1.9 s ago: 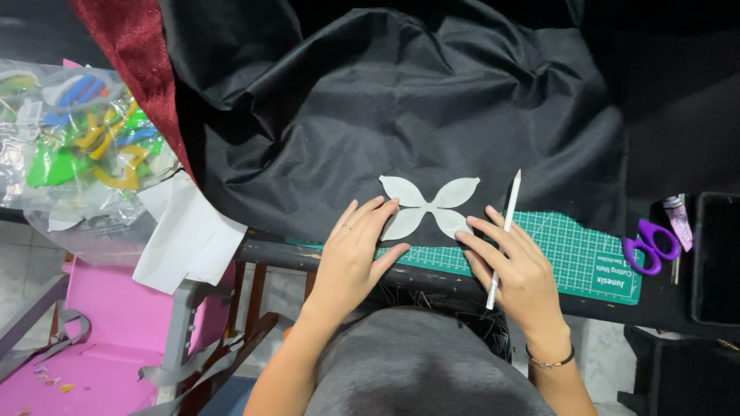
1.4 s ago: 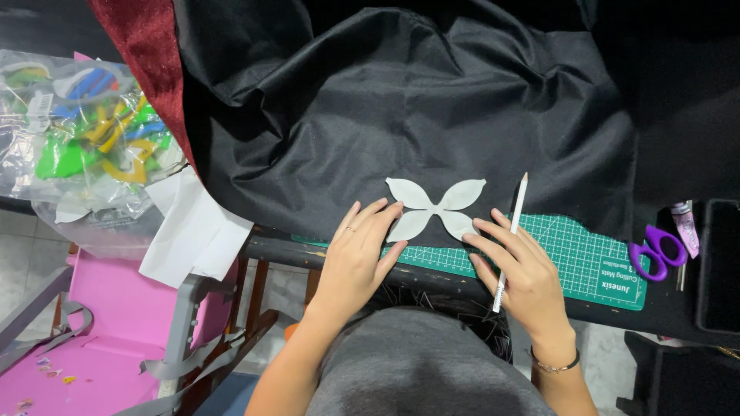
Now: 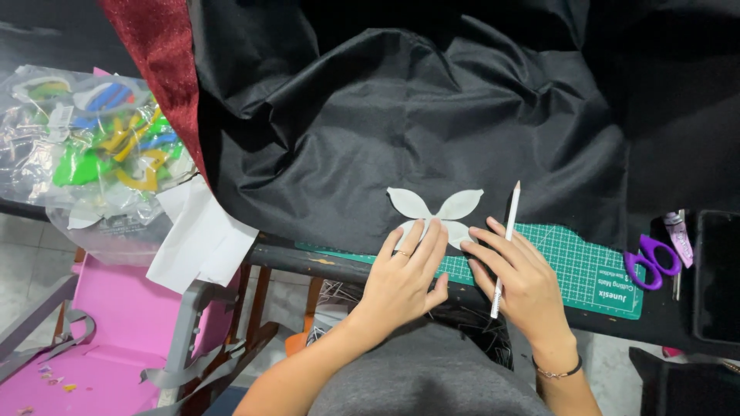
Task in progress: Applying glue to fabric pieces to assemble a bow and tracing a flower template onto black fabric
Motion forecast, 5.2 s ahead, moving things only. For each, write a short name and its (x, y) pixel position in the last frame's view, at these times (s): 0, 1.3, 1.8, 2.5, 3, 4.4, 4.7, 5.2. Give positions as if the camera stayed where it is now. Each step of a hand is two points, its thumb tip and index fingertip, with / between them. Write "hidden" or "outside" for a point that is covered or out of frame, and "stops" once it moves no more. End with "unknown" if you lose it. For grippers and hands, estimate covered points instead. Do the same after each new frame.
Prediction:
white pencil: (505, 250) (512, 214) (500, 238) (508, 233) (489, 238) (535, 219) stops
right hand: (468, 257)/(462, 245) (496, 220)/(469, 204) (479, 234)/(469, 215) (490, 230)/(473, 205) (468, 243)/(454, 228) (499, 211)/(517, 214) stops

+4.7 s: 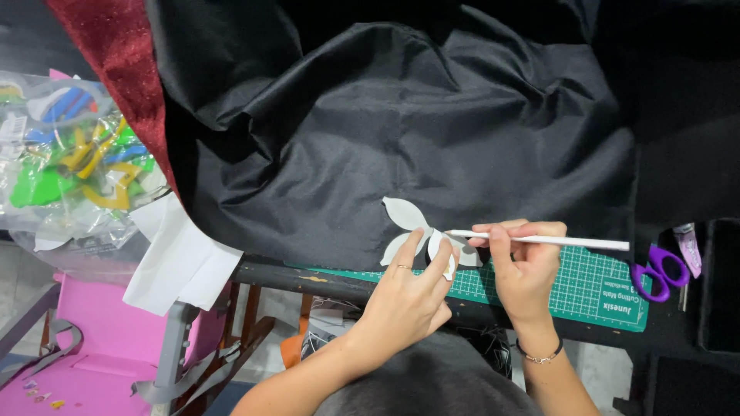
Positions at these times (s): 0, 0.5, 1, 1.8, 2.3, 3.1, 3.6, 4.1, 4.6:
white pencil: (538, 239) (538, 238) (542, 244) (583, 266) (562, 273) (547, 262) (550, 268) (555, 288) (560, 304)
left hand: (446, 294)/(453, 249) (448, 298)/(454, 249) (446, 296)/(453, 250) (441, 294)/(449, 257) (447, 297)/(455, 251) (446, 304)/(464, 254) (449, 307)/(468, 257) (452, 305)/(473, 257) (452, 304)/(477, 259)
right hand: (497, 228)/(516, 233) (497, 228)/(517, 232) (501, 231)/(521, 237) (542, 243)/(563, 252) (518, 254)/(542, 260) (502, 241)/(524, 248) (504, 246)/(523, 256) (507, 254)/(525, 268) (513, 264)/(529, 281)

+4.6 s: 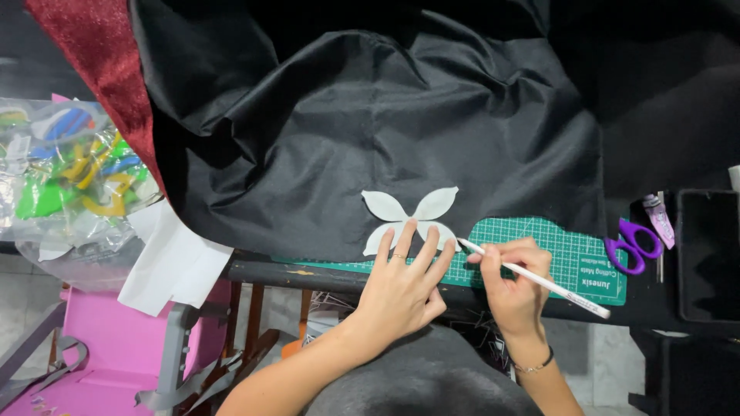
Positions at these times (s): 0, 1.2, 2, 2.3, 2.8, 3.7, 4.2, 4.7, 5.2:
white pencil: (532, 276) (533, 295) (539, 293) (482, 280) (484, 276) (491, 237) (483, 241) (483, 242) (482, 247)
left hand: (433, 286)/(453, 240) (436, 287)/(456, 246) (433, 289)/(456, 247) (426, 283)/(443, 245) (391, 238)/(432, 231) (385, 244)/(432, 227) stops
right hand: (487, 243)/(502, 257) (493, 256)/(508, 274) (499, 257)/(515, 275) (472, 256)/(455, 248) (469, 263)/(453, 252) (437, 221)/(454, 226) (430, 224)/(446, 227) stops

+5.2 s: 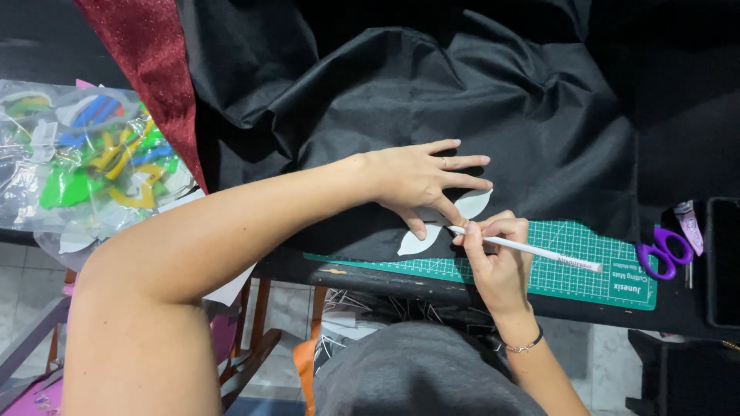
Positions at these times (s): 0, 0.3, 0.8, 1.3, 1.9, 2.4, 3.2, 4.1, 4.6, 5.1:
white pencil: (524, 247) (526, 244) (535, 245) (545, 251) (548, 250) (554, 260) (557, 262) (582, 261) (581, 257) (622, 317)
left hand: (417, 239)/(463, 228) (416, 238)/(464, 228) (415, 238)/(465, 230) (415, 237)/(464, 231) (411, 233)/(456, 229) (412, 232)/(465, 233) (411, 231)/(472, 242) (411, 238)/(482, 252) stops
right hand: (471, 225)/(487, 231) (473, 224)/(487, 231) (479, 225)/(493, 232) (487, 232)/(501, 239) (492, 237)/(505, 242) (488, 243)/(505, 247) (498, 246)/(516, 251) (518, 245)/(534, 253) (523, 243)/(537, 250) (562, 282)/(539, 264)

